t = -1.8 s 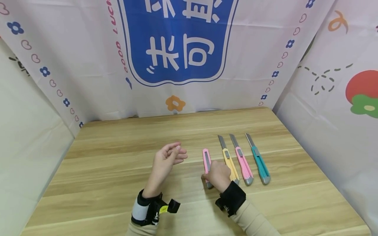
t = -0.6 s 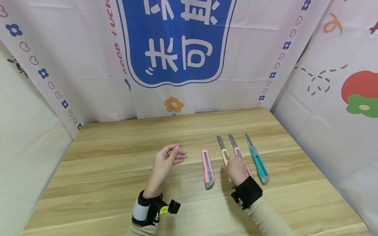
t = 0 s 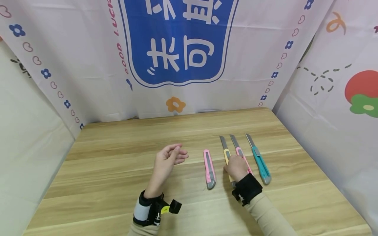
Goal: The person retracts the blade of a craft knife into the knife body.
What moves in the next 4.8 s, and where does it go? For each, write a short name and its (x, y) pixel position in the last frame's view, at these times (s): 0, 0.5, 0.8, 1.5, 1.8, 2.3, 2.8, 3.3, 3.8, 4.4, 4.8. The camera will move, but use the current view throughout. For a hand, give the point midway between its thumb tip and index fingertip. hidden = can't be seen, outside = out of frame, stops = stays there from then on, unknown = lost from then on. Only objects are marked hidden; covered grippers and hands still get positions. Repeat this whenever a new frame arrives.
yellow craft knife: (229, 165) (229, 164) (227, 161) (218, 149) (214, 143) (208, 140) (203, 139) (198, 139) (197, 140) (194, 142) (193, 141)
left hand: (176, 145) (176, 146) (177, 147) (184, 152) (190, 156) (198, 161) (197, 163) (195, 162) (195, 163) (192, 165) (192, 165)
right hand: (222, 168) (223, 167) (221, 164) (210, 149) (206, 143) (200, 139) (195, 140) (192, 136) (190, 123) (185, 125) (184, 125)

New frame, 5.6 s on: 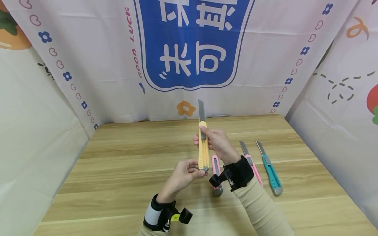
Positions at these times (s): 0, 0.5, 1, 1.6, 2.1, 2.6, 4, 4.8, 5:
right hand: (193, 131) (192, 131) (192, 133) (191, 133) (190, 134) (191, 135) (194, 141) stops

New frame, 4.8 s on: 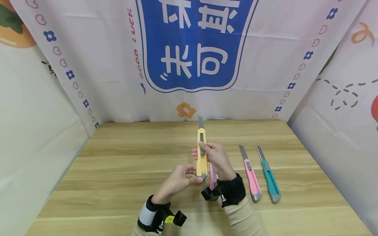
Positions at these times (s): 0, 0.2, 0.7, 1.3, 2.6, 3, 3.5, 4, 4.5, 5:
yellow craft knife: (202, 153) (201, 153) (200, 152) (200, 153) (199, 152) (198, 151) (198, 148) stops
left hand: (198, 176) (197, 175) (196, 173) (197, 175) (196, 174) (196, 173) (194, 169) stops

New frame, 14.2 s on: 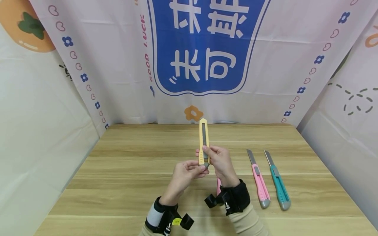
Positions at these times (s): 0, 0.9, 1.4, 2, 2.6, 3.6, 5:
yellow craft knife: (204, 144) (204, 144) (204, 143) (203, 142) (205, 142) (243, 162) (242, 181)
right hand: (197, 146) (197, 146) (197, 147) (196, 146) (196, 150) (236, 171) (236, 192)

